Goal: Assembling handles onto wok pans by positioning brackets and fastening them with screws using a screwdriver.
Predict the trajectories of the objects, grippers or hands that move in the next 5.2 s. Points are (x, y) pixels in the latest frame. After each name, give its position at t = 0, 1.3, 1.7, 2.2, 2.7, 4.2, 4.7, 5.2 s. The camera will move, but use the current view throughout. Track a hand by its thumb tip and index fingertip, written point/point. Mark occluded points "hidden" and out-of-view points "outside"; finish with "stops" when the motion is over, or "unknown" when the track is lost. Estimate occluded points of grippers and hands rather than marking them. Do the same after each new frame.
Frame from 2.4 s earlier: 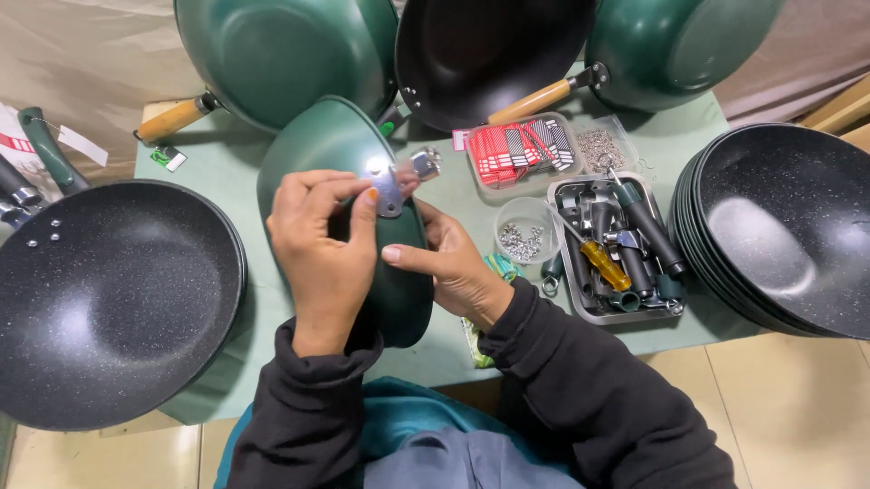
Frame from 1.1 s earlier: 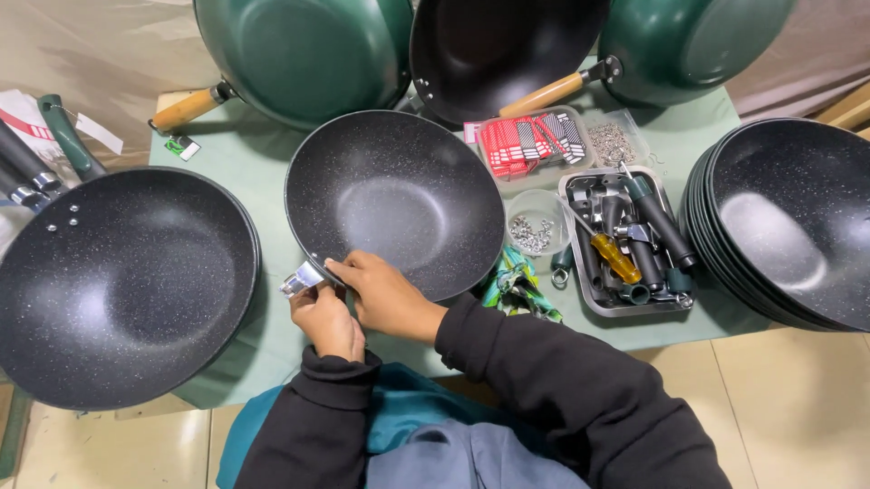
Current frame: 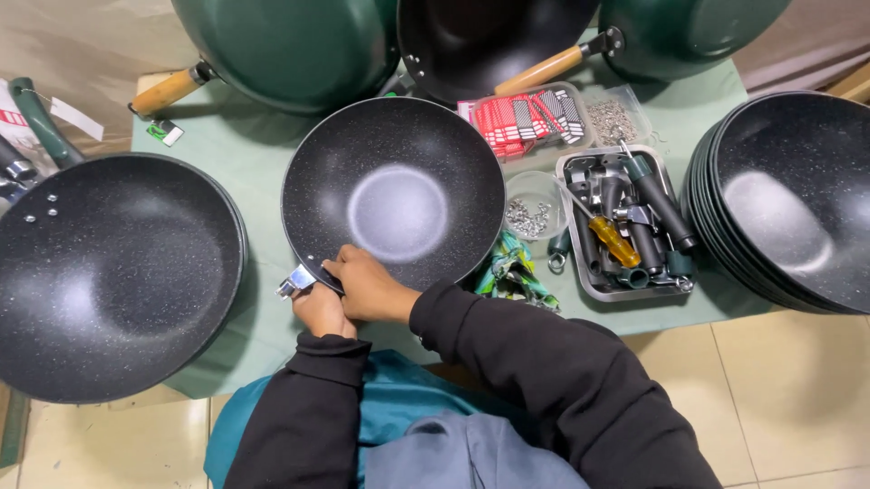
small silver screw: hidden hidden hidden hidden hidden hidden (423, 205) (355, 231)
left hand: (337, 274)/(332, 269) (506, 237)/(511, 222) (515, 227)/(508, 211) (509, 213)/(503, 206) (509, 201)/(507, 199) (517, 216)/(519, 201) (418, 224)/(416, 203) (353, 237)/(354, 230)
right hand: (342, 298)/(325, 270) (533, 203)/(527, 203) (523, 207)/(518, 212) (530, 186)/(527, 186) (542, 186)/(540, 187) (538, 161)/(540, 167) (425, 199)/(429, 197) (357, 229)/(358, 225)

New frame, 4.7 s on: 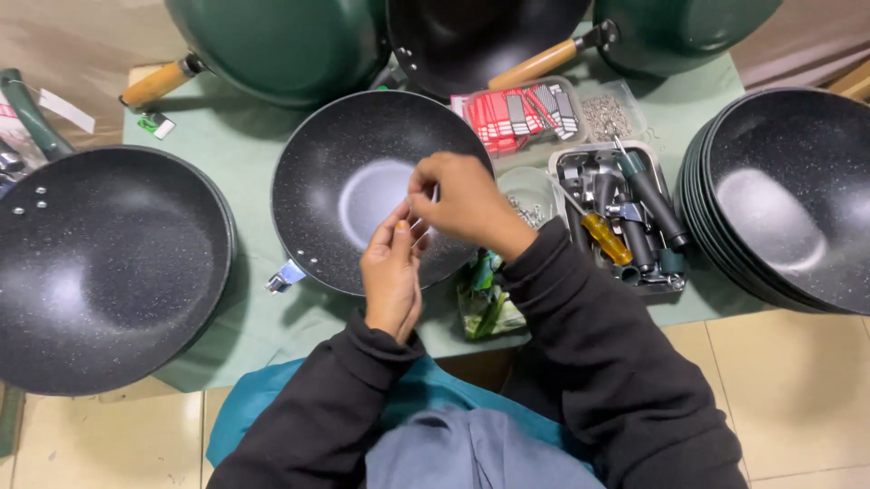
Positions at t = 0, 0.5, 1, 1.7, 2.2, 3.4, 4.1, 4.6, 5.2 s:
small silver screw: (411, 204) (344, 229) (327, 230) (314, 265) (309, 265) hidden hidden hidden hidden
left hand: (406, 222)/(405, 201) (341, 234)/(343, 227) (306, 287)/(311, 283) (297, 286)/(301, 287) (292, 292)/(296, 290) (309, 279)/(307, 281) (314, 279)/(311, 278) stops
right hand: (412, 198)/(417, 195) (345, 227)/(346, 223) (325, 234)/(325, 227) (318, 269)/(315, 262) (313, 269)/(310, 262) (326, 297)/(315, 270) (335, 297)/(316, 273) stops

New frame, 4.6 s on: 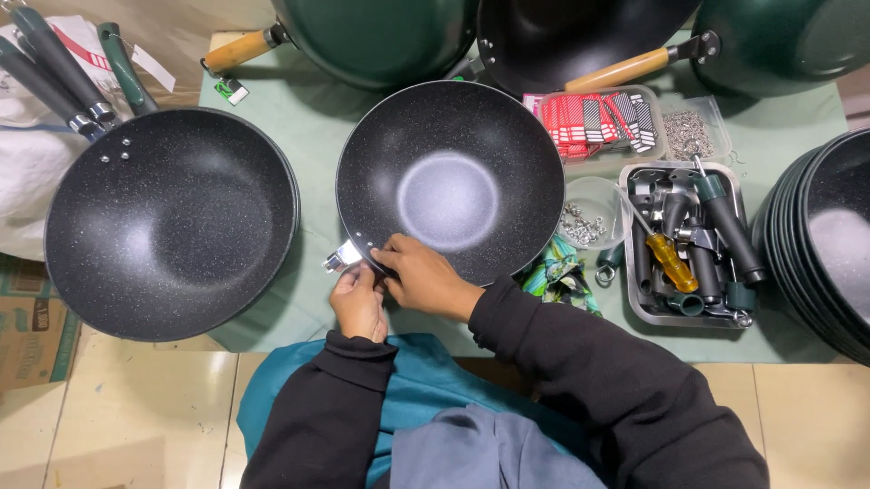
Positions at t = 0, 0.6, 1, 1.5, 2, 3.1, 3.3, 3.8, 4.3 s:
green wok with speckled black interior and metal bracket: (450, 187) (448, 187) (448, 187) (447, 188) (422, 199) (428, 201) (431, 201) (435, 209) (436, 209)
left hand: (366, 260)/(369, 261) (365, 261)/(371, 263) (367, 259)/(370, 264) (365, 262)/(364, 261) (340, 257)/(336, 261) (512, 146)/(508, 144) (515, 143)/(517, 142) (523, 155)/(523, 153) (517, 151)/(524, 150)
right hand: (390, 284)/(377, 259) (390, 283)/(376, 259) (394, 283)/(378, 258) (393, 272)/(385, 268) (379, 283)/(353, 258) (516, 174)/(505, 154) (521, 176)/(509, 159) (524, 180)/(514, 166) (520, 179)/(514, 166)

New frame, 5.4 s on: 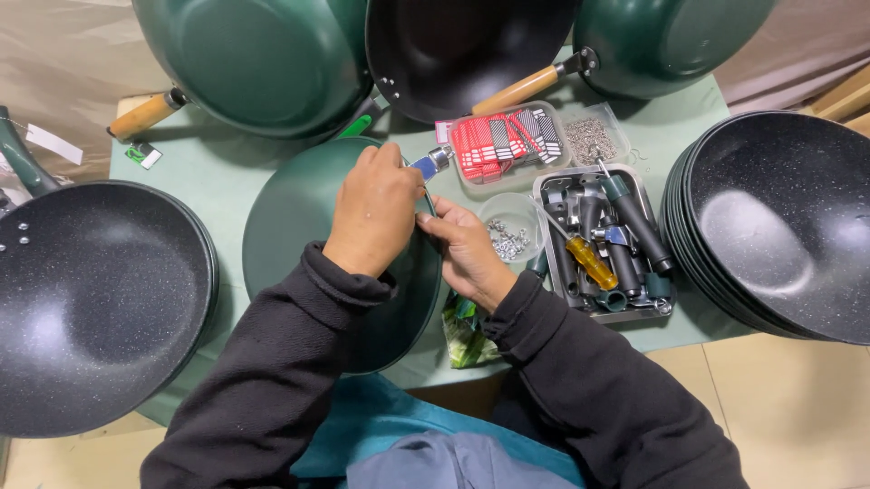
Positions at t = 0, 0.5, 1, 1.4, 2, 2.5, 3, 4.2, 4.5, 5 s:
left hand: (418, 193)/(411, 187) (414, 193)/(407, 189) (409, 192)/(410, 192) (409, 188)/(402, 185) (405, 191)/(409, 189) (403, 188)/(405, 189) (399, 184)/(401, 184) (409, 190)/(405, 186) (416, 193)/(402, 184) (410, 188)/(405, 187)

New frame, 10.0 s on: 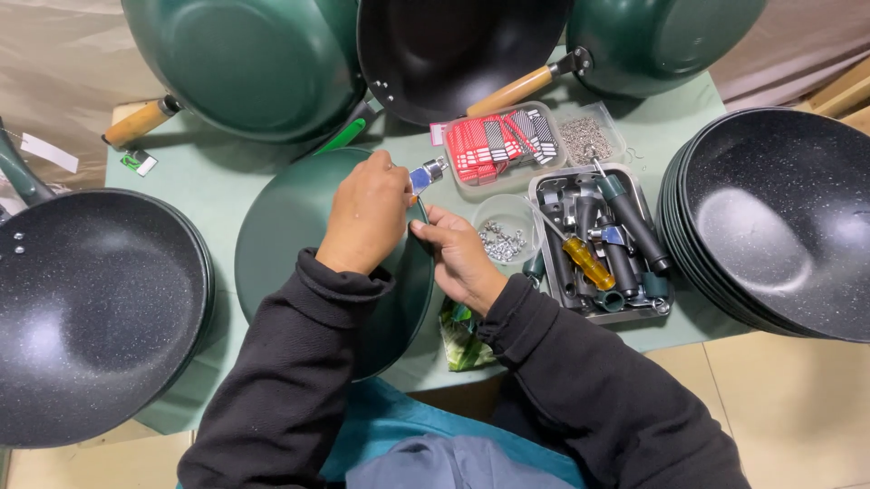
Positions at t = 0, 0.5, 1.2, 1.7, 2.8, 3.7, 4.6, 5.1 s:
green wok with speckled black interior and metal bracket: (334, 262) (335, 262) (336, 262) (322, 256) (327, 226) (347, 226) stops
left hand: (406, 198)/(398, 198) (407, 199)/(396, 201) (406, 197)/(400, 199) (378, 194)/(367, 196) (261, 292)/(256, 292) (272, 304)/(272, 308) (286, 302)/(268, 310) (260, 291)/(232, 286)
right hand: (412, 224)/(406, 213) (408, 223)/(404, 213) (411, 224)/(405, 211) (380, 238)/(378, 198) (316, 329)/(269, 289) (344, 324)/(285, 300) (308, 334)/(291, 328) (330, 243)/(286, 226)

